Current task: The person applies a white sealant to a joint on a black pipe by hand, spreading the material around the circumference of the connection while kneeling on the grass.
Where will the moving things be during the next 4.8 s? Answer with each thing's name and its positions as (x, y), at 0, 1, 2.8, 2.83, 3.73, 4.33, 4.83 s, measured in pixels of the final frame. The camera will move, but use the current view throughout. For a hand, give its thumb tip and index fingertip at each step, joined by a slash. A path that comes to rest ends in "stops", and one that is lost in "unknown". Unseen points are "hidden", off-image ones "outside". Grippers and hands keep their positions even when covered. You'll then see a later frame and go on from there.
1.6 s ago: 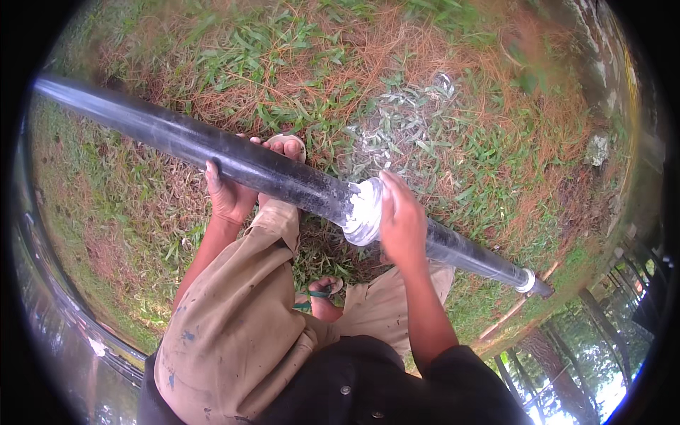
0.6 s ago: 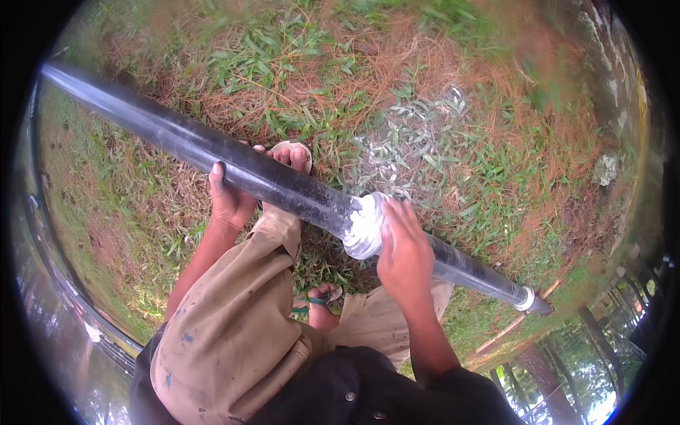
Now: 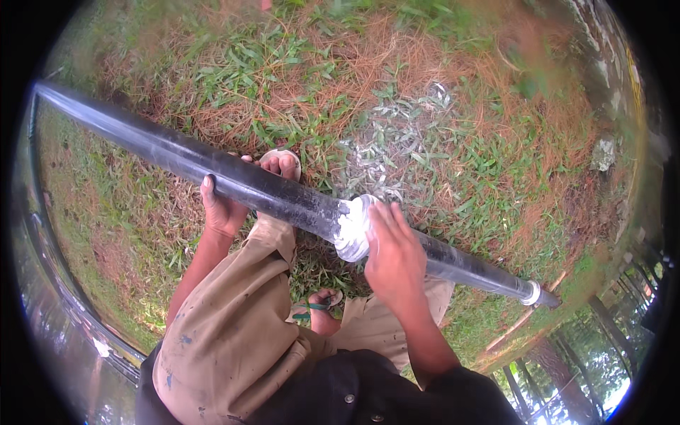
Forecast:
left hand: (205, 176)/(234, 152) (179, 173)/(225, 152) (223, 147)/(242, 147) (222, 147)/(242, 147) (222, 150)/(240, 149) (214, 151)/(232, 150) (215, 153)/(224, 154)
right hand: (375, 228)/(373, 209) (373, 189)/(364, 194) (381, 238)/(377, 221) (383, 225)/(378, 208) (390, 224)/(378, 206) (386, 225)/(375, 204) (372, 247)/(377, 219)

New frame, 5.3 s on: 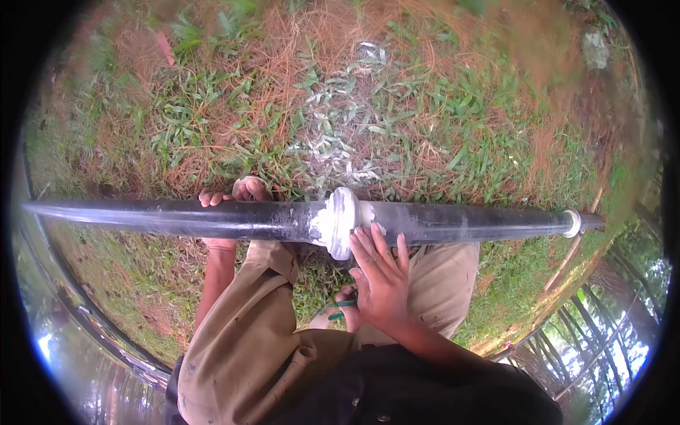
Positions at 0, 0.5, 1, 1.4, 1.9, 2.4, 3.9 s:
right hand: (361, 248)/(356, 219) (363, 221)/(359, 195) (367, 232)/(365, 205) (366, 231)/(364, 204) (374, 235)/(361, 203) (382, 233)/(373, 199) (361, 233)/(347, 215)

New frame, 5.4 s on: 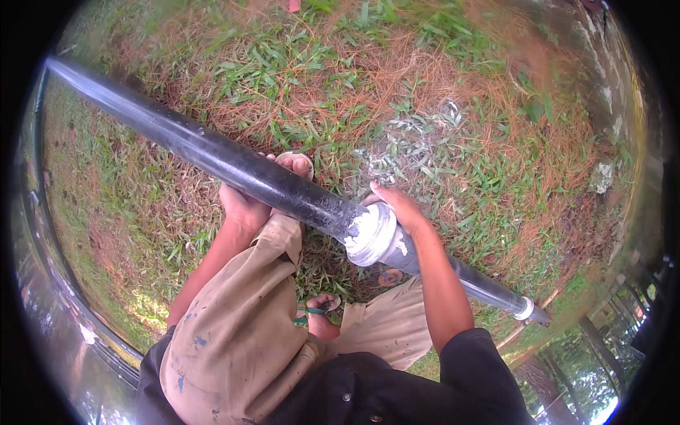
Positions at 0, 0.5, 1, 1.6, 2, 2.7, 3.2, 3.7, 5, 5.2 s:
left hand: (235, 158)/(256, 154) (250, 148)/(261, 148) (243, 146)/(258, 149) (249, 143)/(262, 147) (245, 142)/(259, 145) (245, 144)/(257, 147) (243, 144)/(255, 148) (242, 145)/(254, 150) (234, 145)/(251, 148) (233, 142)/(246, 150)
right hand: (371, 185)/(362, 206) (384, 253)/(389, 227) (380, 249)/(374, 225) (393, 249)/(384, 226) (399, 253)/(385, 231) (395, 242)/(383, 219) (384, 262)/(380, 238) (391, 232)/(383, 216) (379, 257)/(376, 237) (389, 242)/(384, 223)

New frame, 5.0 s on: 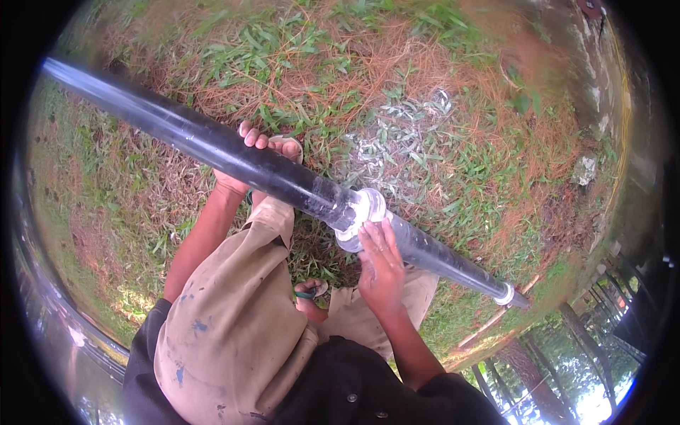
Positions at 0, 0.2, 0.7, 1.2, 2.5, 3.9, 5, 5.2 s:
right hand: (368, 241)/(365, 221) (378, 226)/(372, 207) (380, 225)/(371, 208) (382, 224)/(368, 213) (375, 242)/(368, 220) (378, 206)/(372, 187) (364, 250)/(371, 226) (374, 219)/(375, 195)

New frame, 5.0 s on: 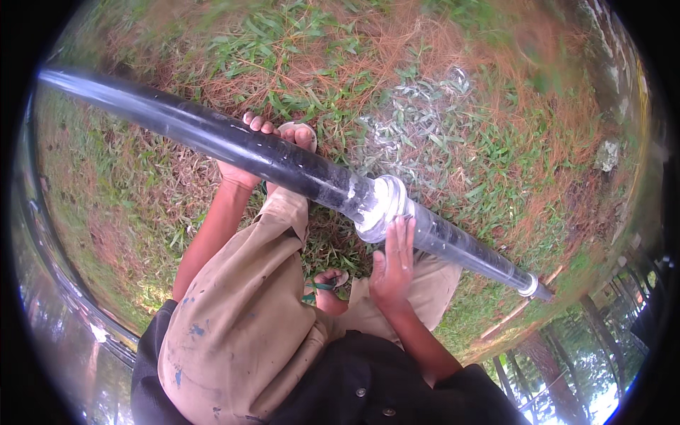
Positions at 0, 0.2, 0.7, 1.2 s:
left hand: (223, 121)/(246, 121) (229, 126)/(239, 125) (228, 123)/(233, 129) (225, 120)/(236, 123)
right hand: (385, 238)/(392, 212) (395, 205)/(397, 181) (380, 218)/(389, 190) (381, 177)/(378, 171)

